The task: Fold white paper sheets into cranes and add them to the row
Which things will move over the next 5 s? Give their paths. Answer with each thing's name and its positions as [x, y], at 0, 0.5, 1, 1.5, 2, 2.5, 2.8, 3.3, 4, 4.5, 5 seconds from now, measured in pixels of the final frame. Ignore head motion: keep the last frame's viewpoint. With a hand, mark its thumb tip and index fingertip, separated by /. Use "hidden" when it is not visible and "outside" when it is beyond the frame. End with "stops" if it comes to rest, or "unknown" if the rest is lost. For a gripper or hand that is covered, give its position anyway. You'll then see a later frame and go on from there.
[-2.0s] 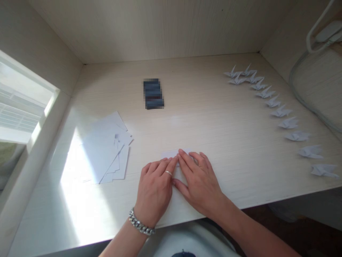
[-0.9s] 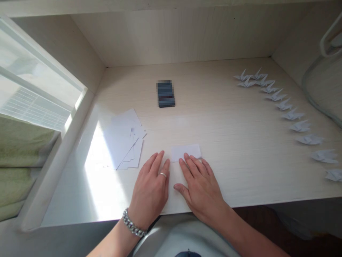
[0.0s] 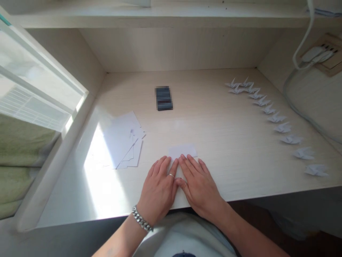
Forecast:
folded white paper sheet: [183, 151] [183, 152] [189, 152] [183, 132] [175, 129] [185, 126] [181, 125] [178, 134] [181, 125] [179, 129] [175, 137]
left hand: [176, 179]/[178, 161] [175, 166]/[180, 157] [181, 160]/[179, 166] [179, 128]/[180, 130] [168, 123]/[168, 128] [168, 125]/[170, 122] [179, 120]/[178, 124] [178, 125]/[178, 130] [179, 132]/[176, 128] [176, 132]/[175, 128] [177, 130]/[176, 130]
right hand: [178, 179]/[177, 160] [183, 176]/[181, 160] [193, 160]/[190, 157] [187, 128]/[184, 132] [186, 119]/[185, 121] [187, 117]/[189, 122] [188, 116]/[185, 122] [186, 126]/[186, 128] [190, 120]/[191, 123] [187, 124]/[188, 126] [183, 131]/[184, 130]

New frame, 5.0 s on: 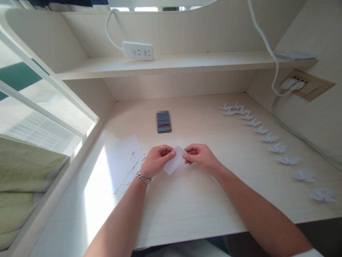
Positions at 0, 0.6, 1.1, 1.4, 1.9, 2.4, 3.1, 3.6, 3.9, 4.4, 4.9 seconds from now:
left hand: [176, 153]/[176, 153] [176, 154]/[178, 153] [175, 154]/[177, 155] [177, 154]/[178, 153] [177, 154]/[179, 154] [176, 155]/[178, 156] [178, 157]/[180, 158] [178, 156]/[180, 156] [178, 157]/[180, 157] [172, 148]/[171, 145] [179, 153]/[178, 156]

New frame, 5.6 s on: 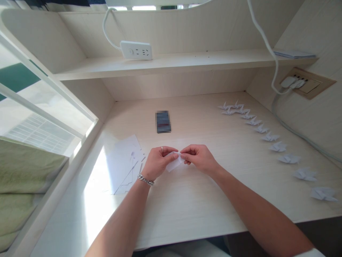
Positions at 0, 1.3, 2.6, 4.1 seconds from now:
left hand: [179, 154]/[177, 153] [174, 148]/[173, 154] [179, 156]/[178, 157] [178, 157]/[177, 157]

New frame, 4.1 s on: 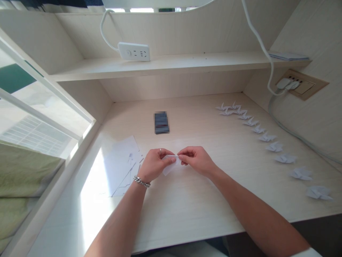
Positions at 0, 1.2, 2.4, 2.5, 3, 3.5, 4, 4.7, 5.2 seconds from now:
folded white paper sheet: [172, 164] [172, 165] [172, 162] [172, 162] [172, 162] [174, 163] [166, 160] [170, 159] [170, 157]
left hand: [177, 159]/[175, 158] [175, 157]/[174, 161] [173, 153]/[172, 157] [173, 153]/[172, 157] [174, 154]/[173, 157] [175, 156]/[175, 160] [169, 152]/[167, 156] [172, 152]/[170, 155] [171, 149]/[170, 152]
right hand: [178, 157]/[177, 157] [178, 157]/[179, 160] [179, 157]/[181, 159] [180, 158]/[181, 159] [179, 156]/[180, 160] [179, 158]/[178, 161] [187, 159]/[187, 161] [183, 153]/[184, 157] [184, 149]/[185, 152]

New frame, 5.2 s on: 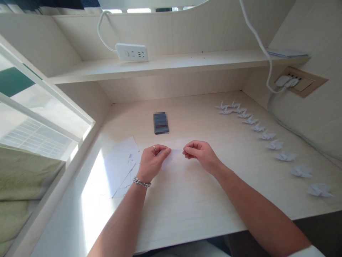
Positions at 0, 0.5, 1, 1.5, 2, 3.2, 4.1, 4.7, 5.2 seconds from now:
folded white paper sheet: [170, 157] [173, 158] [176, 167] [177, 163] [178, 162] [176, 166] [176, 159] [175, 163] [174, 165]
left hand: [171, 150]/[170, 152] [173, 150]/[172, 153] [174, 158]/[176, 162] [176, 153]/[176, 158] [177, 155]/[177, 159] [169, 156]/[170, 161] [173, 155]/[172, 155] [172, 158]/[172, 157] [170, 157]/[172, 157]
right hand: [183, 148]/[184, 151] [181, 149]/[182, 151] [182, 153]/[183, 156] [181, 150]/[183, 152] [178, 155]/[179, 156] [184, 157]/[185, 161] [181, 152]/[177, 152] [178, 157]/[175, 159] [182, 160]/[176, 158]

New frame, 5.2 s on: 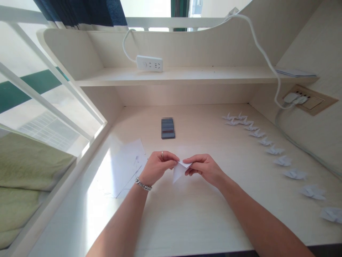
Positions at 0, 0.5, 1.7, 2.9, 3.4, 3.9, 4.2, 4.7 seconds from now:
folded white paper sheet: [181, 170] [181, 171] [181, 170] [183, 164] stops
left hand: [177, 162]/[180, 162] [179, 163]/[181, 162] [184, 164]/[181, 161] [186, 164]/[184, 158] [185, 161]/[183, 157] stops
right hand: [189, 166]/[183, 163] [188, 168]/[182, 164] [183, 164]/[183, 163] [184, 162]/[186, 162] [185, 161]/[185, 161] [185, 161]/[185, 162] [191, 153]/[188, 157] [186, 161]/[186, 160]

